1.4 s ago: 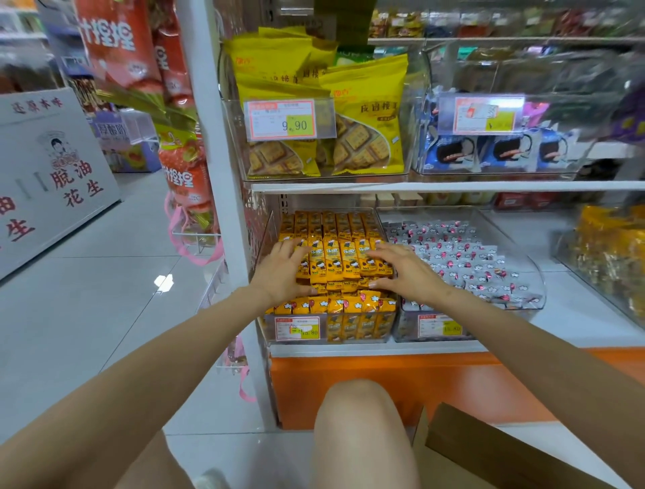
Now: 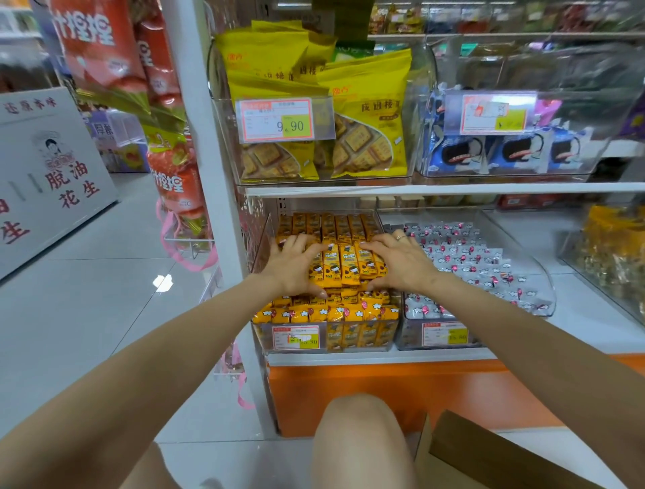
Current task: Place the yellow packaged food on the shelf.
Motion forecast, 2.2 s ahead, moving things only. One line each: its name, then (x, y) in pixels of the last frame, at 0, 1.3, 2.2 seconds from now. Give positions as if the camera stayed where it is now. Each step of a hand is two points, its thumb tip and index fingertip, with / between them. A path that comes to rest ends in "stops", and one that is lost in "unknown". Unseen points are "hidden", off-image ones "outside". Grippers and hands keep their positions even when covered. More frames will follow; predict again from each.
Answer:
left hand: (327, 294)/(326, 241) (296, 293)/(292, 243) (300, 284)/(284, 253)

